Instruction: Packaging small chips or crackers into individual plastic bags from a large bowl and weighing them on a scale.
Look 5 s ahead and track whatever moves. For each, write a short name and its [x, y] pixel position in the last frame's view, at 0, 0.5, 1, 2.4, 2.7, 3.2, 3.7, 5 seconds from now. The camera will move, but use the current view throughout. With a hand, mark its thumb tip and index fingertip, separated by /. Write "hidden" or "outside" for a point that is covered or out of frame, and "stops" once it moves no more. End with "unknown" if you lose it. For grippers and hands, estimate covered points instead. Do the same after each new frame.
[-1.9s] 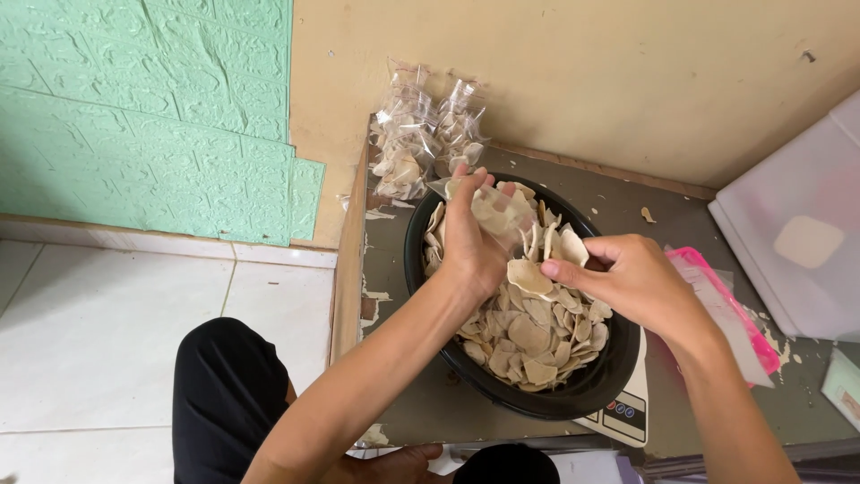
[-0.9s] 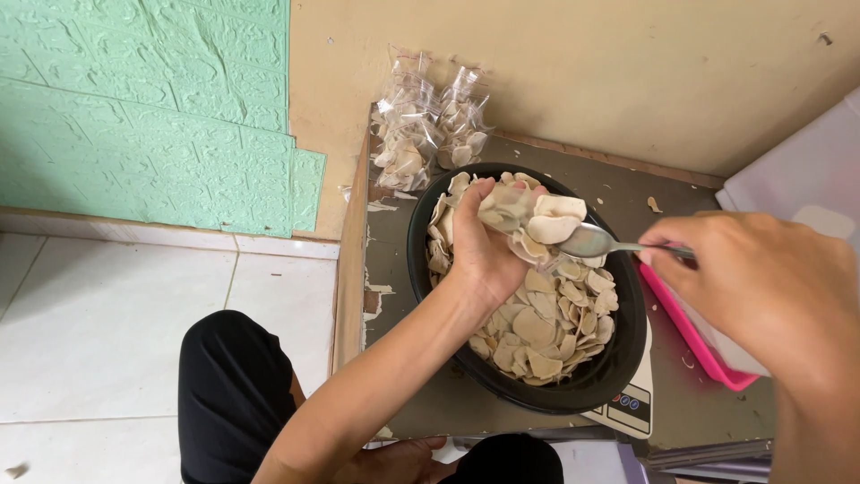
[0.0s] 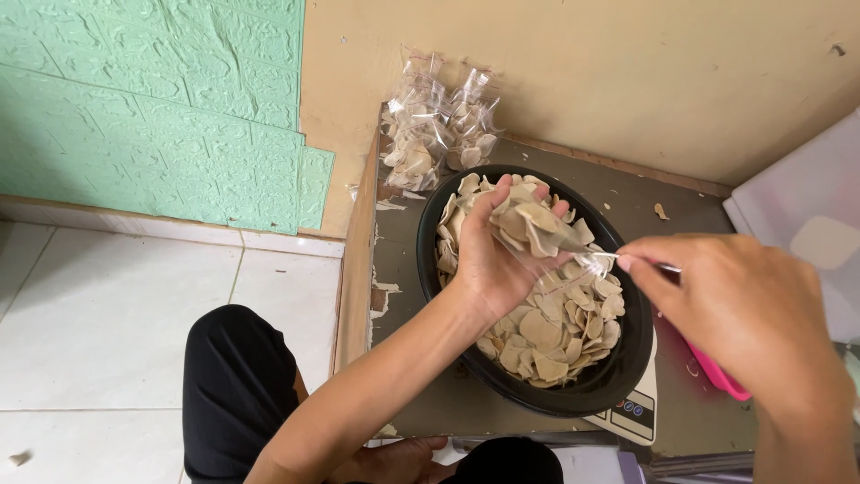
clear plastic bag of chips: [532, 226] [517, 219] [481, 209] [482, 210] [507, 219] [519, 223] [549, 215] [557, 253]
metal spoon: [605, 255] [603, 258] [584, 240] [625, 248] [587, 235] [598, 274] hidden hidden
left hand: [511, 186]/[506, 183] [501, 170]/[526, 180] [445, 163]/[452, 149] [443, 164]/[472, 160] [470, 178]/[500, 179] [469, 188]/[509, 181] [495, 212]/[514, 165] [539, 259]/[521, 214]
right hand: [636, 260]/[626, 279] [634, 271]/[618, 276] [603, 258]/[593, 255] [644, 259]/[632, 251] [599, 245]/[590, 240] [618, 292]/[607, 288] [558, 260]/[549, 225] [624, 238]/[598, 229]

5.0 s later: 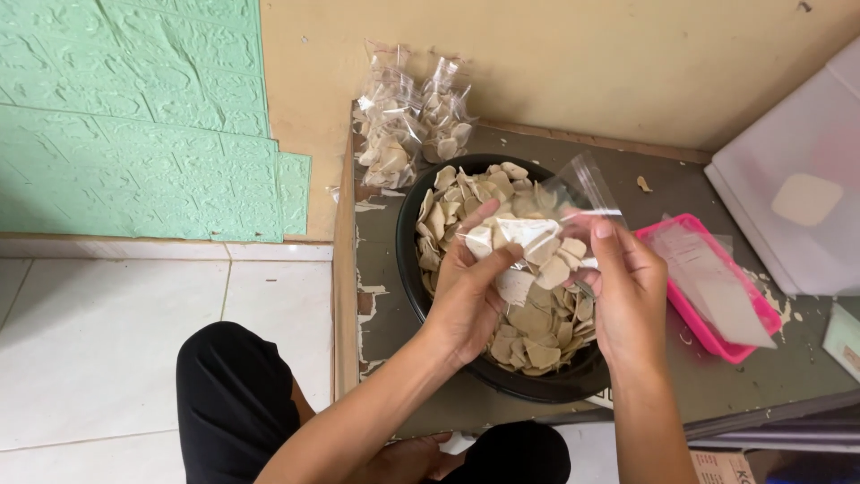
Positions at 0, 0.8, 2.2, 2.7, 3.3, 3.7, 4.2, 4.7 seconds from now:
clear plastic bag of chips: [535, 242] [530, 246] [684, 296] [646, 296] [644, 306] stops
metal spoon: hidden hidden [556, 261] [556, 261] [556, 261] [556, 261] [588, 252] [584, 211]
left hand: [517, 250]/[496, 205] [501, 241]/[503, 205] [520, 247]/[511, 211] [519, 249]/[514, 214] [500, 245]/[501, 217] [469, 238]/[480, 217] [449, 238]/[464, 217] [433, 236]/[453, 217]
right hand: [600, 221]/[574, 214] [620, 230]/[586, 214] [720, 292]/[713, 284] [669, 290]/[659, 288] [731, 316]/[722, 310] [633, 277]/[623, 270] [616, 261]/[610, 257] [641, 197]/[622, 200]

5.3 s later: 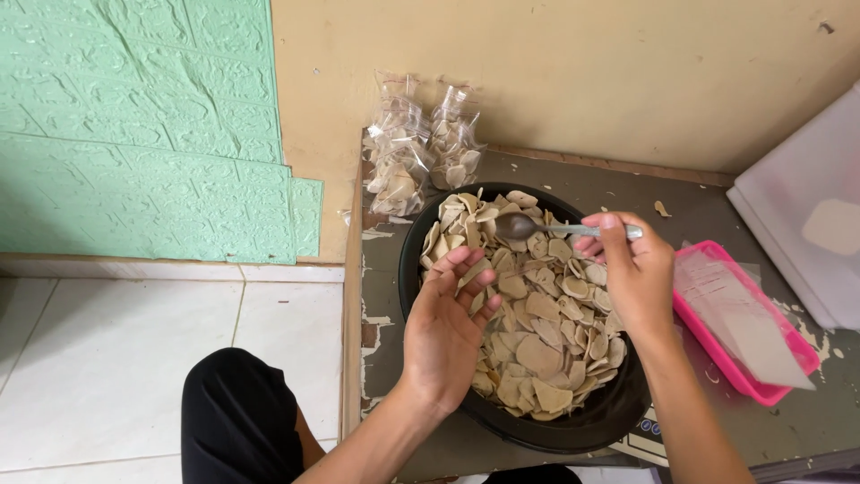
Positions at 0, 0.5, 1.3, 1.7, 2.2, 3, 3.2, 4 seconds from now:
metal spoon: [564, 229] [556, 245] [589, 263] [750, 330] [730, 379] [752, 365] [767, 371] [737, 342]
right hand: [606, 219]/[586, 223] [599, 236]/[576, 241] [646, 259]/[622, 258] [837, 351]/[806, 351] [798, 394]/[774, 391] [819, 356]/[788, 363] [842, 361]/[809, 369] [859, 334]/[827, 350]

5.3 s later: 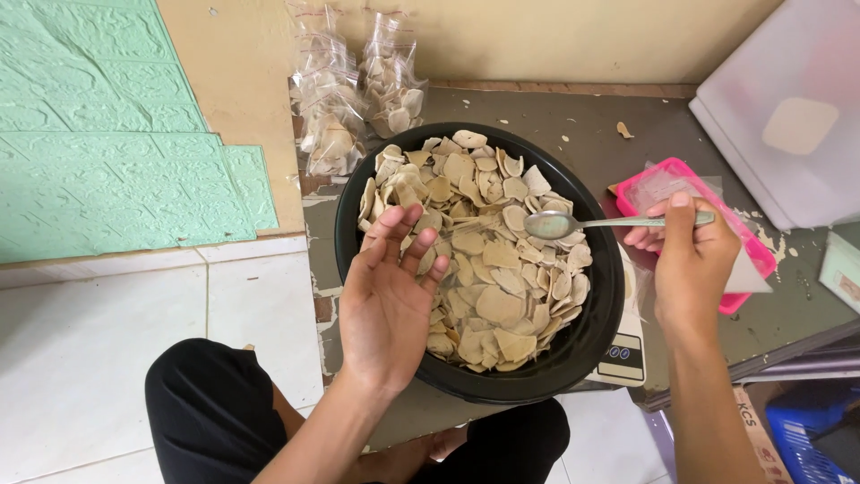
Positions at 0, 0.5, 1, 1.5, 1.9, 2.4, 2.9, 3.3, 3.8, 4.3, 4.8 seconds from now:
metal spoon: [611, 222] [610, 216] [589, 218] [595, 227] [568, 215] [567, 210] [591, 224] [562, 219] [608, 220] [705, 247] [705, 288]
right hand: [680, 196]/[650, 218] [672, 192]/[642, 207] [651, 195]/[619, 212] [657, 206]/[628, 222] [625, 199]/[598, 206] [632, 193]/[602, 201] [657, 200]/[619, 216] [628, 198]/[599, 212] [673, 209]/[644, 216] [825, 255]/[768, 258] [782, 280]/[743, 287]

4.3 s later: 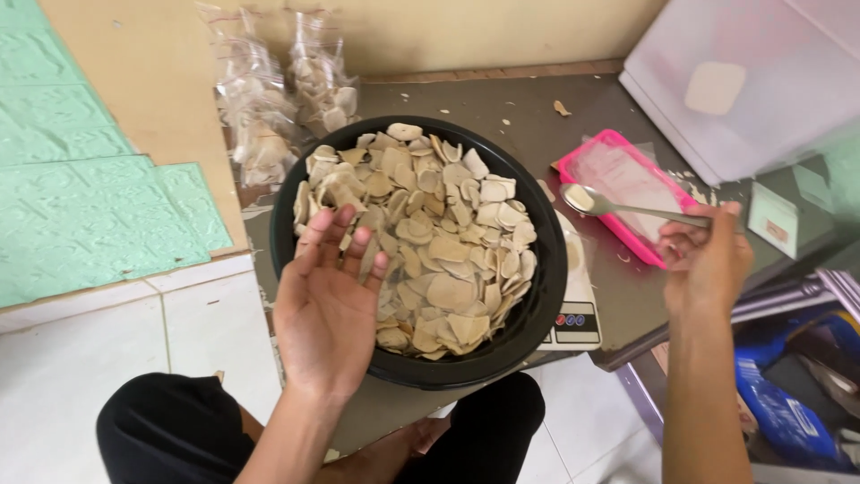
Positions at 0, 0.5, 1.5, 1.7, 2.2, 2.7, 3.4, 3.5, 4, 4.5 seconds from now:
clear plastic bag of chips: [575, 251] [575, 251] [575, 251] [575, 251] [575, 251] [579, 246] [677, 249] [646, 250] [398, 263] [435, 290]
metal spoon: [632, 210] [638, 248] [660, 235] [570, 234] [494, 221] [494, 221] [494, 221] [494, 221] hidden hidden
left hand: [310, 248]/[325, 220] [309, 248]/[325, 219] [309, 246]/[325, 217] [310, 246]/[326, 218] [310, 244]/[327, 217] [309, 247]/[324, 218] [425, 266]/[440, 226] [456, 277]/[456, 222] [361, 285]/[364, 212] [411, 352]/[398, 244]
right hand: [736, 203]/[689, 213] [705, 232]/[673, 242] [767, 236]/[729, 240] [651, 212]/[624, 222] [632, 244]/[611, 243] [591, 238]/[590, 239] [739, 208]/[735, 205] [717, 208]/[712, 208] [507, 274]/[526, 223] [503, 242]/[499, 231]

